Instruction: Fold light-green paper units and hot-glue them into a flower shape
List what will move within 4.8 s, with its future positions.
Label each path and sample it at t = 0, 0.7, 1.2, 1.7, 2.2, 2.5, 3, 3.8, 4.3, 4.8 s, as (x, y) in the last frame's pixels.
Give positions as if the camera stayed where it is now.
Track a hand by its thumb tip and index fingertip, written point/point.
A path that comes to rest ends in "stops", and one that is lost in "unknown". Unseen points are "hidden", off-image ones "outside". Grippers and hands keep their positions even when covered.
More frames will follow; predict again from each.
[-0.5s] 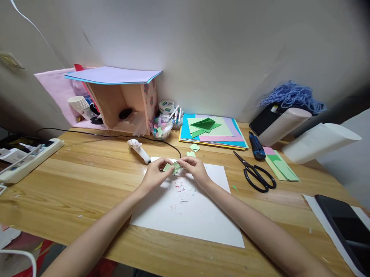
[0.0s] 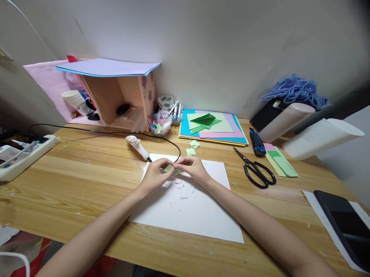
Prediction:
right hand: (175, 167)/(175, 166) (184, 153)/(182, 155) (179, 161)/(180, 163) (178, 162)/(178, 161) (177, 168)/(180, 168) (184, 157)/(186, 159) (186, 152)/(184, 157) (178, 163)/(180, 164) (177, 163)/(180, 165) (175, 167)/(178, 170)

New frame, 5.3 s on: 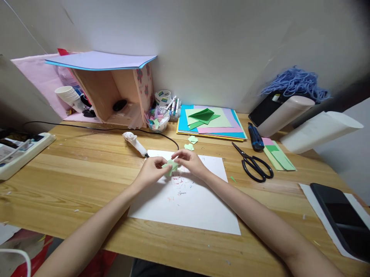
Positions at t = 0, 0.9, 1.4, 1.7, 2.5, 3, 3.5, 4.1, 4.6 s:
right hand: (174, 160)/(174, 160) (171, 169)/(174, 169) (174, 162)/(174, 166) (172, 165)/(173, 165) (175, 160)/(176, 162) (170, 171)/(172, 169) (174, 168)/(175, 166) (182, 151)/(185, 153) (207, 141)/(212, 141)

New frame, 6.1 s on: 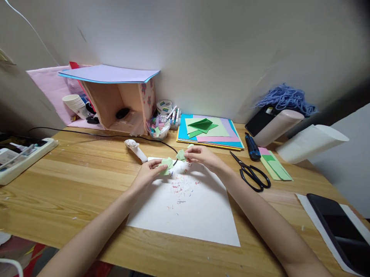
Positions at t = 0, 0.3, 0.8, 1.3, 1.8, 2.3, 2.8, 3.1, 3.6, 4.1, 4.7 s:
light-green paper flower assembly: (166, 165) (163, 165) (176, 193) (176, 193) (176, 193) (179, 191) (169, 177) (166, 167) (170, 170) stops
folded light-green paper unit: (181, 155) (179, 157) (179, 160) (190, 147) (197, 138) (203, 139) (183, 155) (177, 161) (175, 165) stops
left hand: (168, 165)/(167, 161) (164, 161)/(165, 163) (173, 170)/(174, 164) (162, 154)/(162, 154) (157, 111)/(156, 116) (183, 199)/(180, 180) (175, 171)/(169, 171) (166, 161)/(165, 162) (169, 164)/(167, 166) (171, 165)/(168, 168) (172, 165)/(168, 169)
right hand: (185, 156)/(185, 155) (183, 157)/(184, 158) (182, 160)/(183, 161) (193, 147)/(194, 149) (201, 139)/(199, 142) (208, 139)/(207, 140) (187, 155)/(187, 156) (180, 160)/(183, 162) (178, 163)/(182, 166) stops

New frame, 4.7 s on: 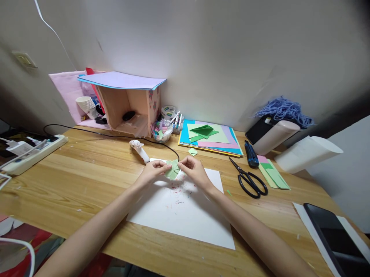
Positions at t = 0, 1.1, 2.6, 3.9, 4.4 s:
white hot glue gun: (139, 151) (139, 151) (146, 156) (142, 164) (140, 165)
light-green paper flower assembly: (172, 170) (146, 168) (124, 172) (122, 175) (122, 175)
left hand: (173, 166)/(169, 169) (146, 170)/(146, 169) (123, 178)/(123, 180) stops
right hand: (178, 163)/(181, 166) (176, 165)/(175, 165) (148, 165)/(150, 170) (148, 171)/(150, 177) (147, 171)/(152, 177)

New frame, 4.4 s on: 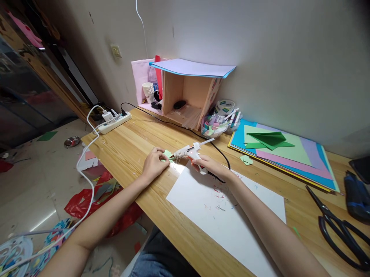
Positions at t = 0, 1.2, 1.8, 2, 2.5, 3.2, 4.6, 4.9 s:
white hot glue gun: (190, 153) (188, 152) (190, 152) (191, 152) (193, 149) (196, 146) (192, 134) (186, 136)
left hand: (167, 159)/(168, 161) (167, 160)/(168, 161) (168, 157)/(168, 159) (169, 157)/(168, 159) (170, 158)/(169, 158) (170, 159)/(169, 158) (167, 162)/(164, 153) (168, 164)/(167, 154)
right hand: (193, 161)/(197, 169) (191, 162)/(196, 169) (191, 160)/(190, 166) (192, 159)/(191, 166) (194, 155)/(191, 161) (194, 154)/(195, 164) (189, 145)/(187, 141) (184, 144)/(184, 140)

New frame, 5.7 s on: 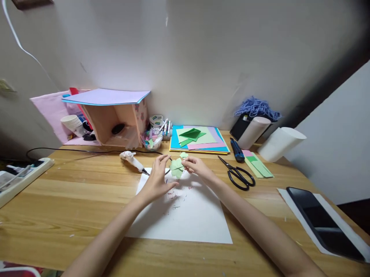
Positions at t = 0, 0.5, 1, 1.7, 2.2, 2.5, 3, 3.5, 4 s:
light-green paper flower assembly: (177, 168) (171, 178) (169, 174) (164, 167) (163, 167) (166, 167) (166, 167) (166, 168) (163, 166)
folded light-green paper unit: (184, 155) (184, 155) (185, 154) (171, 163) (170, 163) (170, 163) (170, 163) hidden hidden
left hand: (177, 182)/(173, 157) (173, 174)/(172, 174) (169, 169)/(168, 171) (163, 164)/(162, 165) (162, 164)/(162, 164) (164, 165)/(165, 165) (165, 166)/(166, 166) (166, 168)/(166, 167) (164, 166)/(164, 163)
right hand: (181, 163)/(184, 167) (180, 162)/(180, 165) (183, 158)/(185, 154) (172, 166)/(172, 165) (172, 166)/(172, 166) (171, 166)/(172, 166) (170, 167)/(172, 162) (169, 168)/(172, 162) (167, 172)/(169, 160)

